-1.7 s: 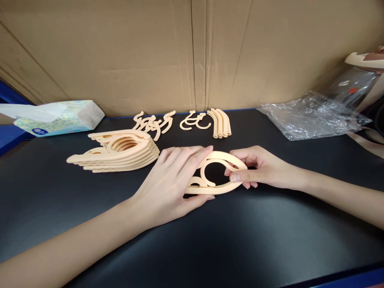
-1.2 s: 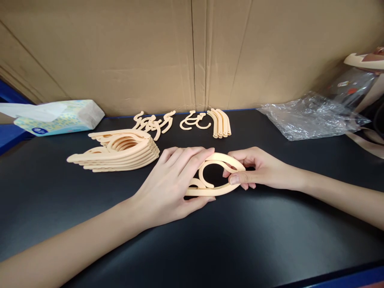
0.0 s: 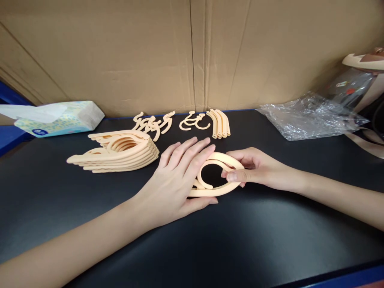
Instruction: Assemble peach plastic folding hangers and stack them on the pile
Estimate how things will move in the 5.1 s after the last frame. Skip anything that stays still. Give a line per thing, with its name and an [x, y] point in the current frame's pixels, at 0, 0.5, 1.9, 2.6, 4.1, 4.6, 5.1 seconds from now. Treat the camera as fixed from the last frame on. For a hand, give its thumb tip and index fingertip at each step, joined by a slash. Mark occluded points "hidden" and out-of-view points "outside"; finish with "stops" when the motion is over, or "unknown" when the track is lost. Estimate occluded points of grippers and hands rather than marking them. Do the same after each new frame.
folded peach plastic hanger: [203, 174] [201, 176] [103, 124] [107, 138] [109, 142] stops
left hand: [216, 198]/[213, 149] [215, 195]/[213, 152] [106, 141]/[114, 106] [109, 154]/[117, 122] [100, 161]/[101, 122] [99, 160]/[101, 122] [106, 159]/[107, 122]
right hand: [223, 179]/[223, 179] [222, 180]/[228, 182] [231, 145]/[223, 164] [226, 153]/[222, 168] [225, 155]/[222, 169] unknown

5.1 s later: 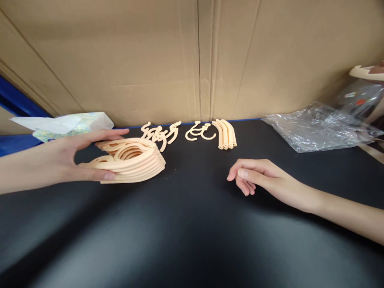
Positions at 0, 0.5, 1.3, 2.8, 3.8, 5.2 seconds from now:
right hand: [235, 171]/[231, 184] [235, 171]/[231, 184] [235, 172]/[232, 184] [235, 171]/[232, 185] [235, 166]/[233, 177] [230, 128]/[234, 120]

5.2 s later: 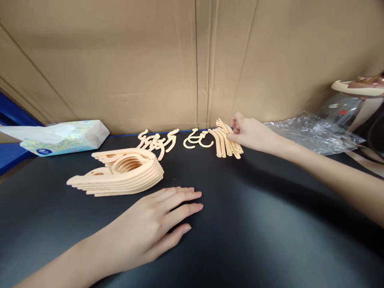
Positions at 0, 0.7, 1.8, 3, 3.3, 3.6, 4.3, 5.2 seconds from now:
long curved peach hanger arm: [229, 136] [218, 183] [217, 185] stops
long curved peach hanger arm: [233, 134] [219, 178] [217, 180] [214, 180] stops
peach plastic hanger hook: [191, 139] [191, 139] [191, 139] [191, 139] [191, 139] [191, 139] [193, 131] [199, 219]
left hand: [185, 224]/[204, 210] [185, 215]/[201, 197] [187, 216]/[201, 189] [180, 221]/[177, 234] [178, 221]/[177, 232] [178, 221]/[178, 232] [179, 221]/[179, 230] [189, 238]/[198, 225]
right hand: [228, 136]/[231, 129] [222, 181]/[219, 181] [217, 189]/[222, 181] [210, 138]/[205, 136] [204, 139]/[196, 133] [203, 138]/[198, 136] [205, 134]/[203, 132] [209, 193]/[195, 191]

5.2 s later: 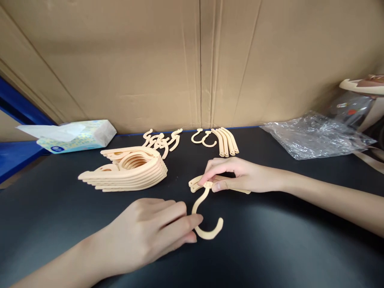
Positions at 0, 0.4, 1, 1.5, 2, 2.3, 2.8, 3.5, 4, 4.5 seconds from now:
peach plastic hanger hook: [201, 215] [204, 225] [203, 228] [201, 230] stops
notched peach hanger end piece: [176, 142] [176, 142] [176, 142] [176, 142] [176, 142] [176, 142] [176, 142] [176, 142] [176, 140] [189, 127]
notched peach hanger end piece: [173, 137] [173, 137] [173, 137] [173, 137] [173, 137] [173, 137] [173, 137] [173, 137] [174, 138] [187, 124]
left hand: [192, 232]/[201, 221] [195, 241]/[194, 246] [188, 241]/[194, 250] [189, 240]/[189, 257] [188, 226]/[177, 242] [186, 217]/[176, 232] stops
right hand: [211, 190]/[198, 188] [211, 205]/[195, 200] [211, 160]/[209, 169] [210, 162]/[209, 171] [210, 161]/[208, 171] [210, 162]/[208, 170] [203, 147]/[200, 149] [179, 133]/[169, 131] [184, 131]/[182, 133] [196, 115]/[196, 117]

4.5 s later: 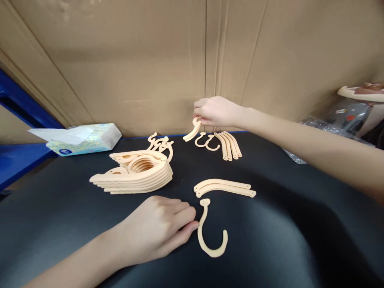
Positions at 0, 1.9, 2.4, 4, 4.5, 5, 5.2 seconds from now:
peach plastic hanger hook: [205, 232] [205, 232] [205, 232] [196, 234] [193, 215] [184, 234] [172, 242]
notched peach hanger end piece: [194, 131] hidden [256, 229] stops
notched peach hanger end piece: [193, 128] hidden [255, 221] stops
left hand: [194, 221]/[182, 234] [193, 219]/[185, 229] [194, 219]/[185, 229] [198, 242]/[195, 261] [182, 228]/[186, 236] [178, 202]/[191, 195] [185, 201]/[195, 196]

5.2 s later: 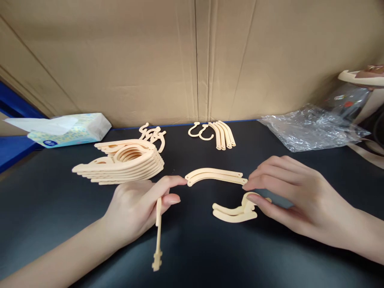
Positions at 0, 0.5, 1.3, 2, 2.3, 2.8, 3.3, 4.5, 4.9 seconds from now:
long curved peach hanger arm: [217, 177] [217, 177] [217, 177] [216, 178] [223, 177] [218, 170] [200, 189] [181, 184] [180, 184]
peach plastic hanger hook: [158, 230] [209, 168] [215, 147] [219, 145] [219, 145] [218, 145] [218, 148] stops
left hand: [171, 190]/[183, 185] [200, 159]/[212, 145] [203, 171]/[197, 174] [207, 178]/[199, 180] [212, 177]/[201, 181] [203, 157]/[203, 157] [198, 151]/[209, 159] [207, 182]/[214, 168] [205, 181]/[212, 169]
right hand: [253, 194]/[248, 194] [208, 164]/[214, 177] [215, 154]/[220, 159] [218, 147]/[216, 152] [219, 142]/[219, 152] [220, 141]/[220, 156] [217, 145]/[208, 145] stops

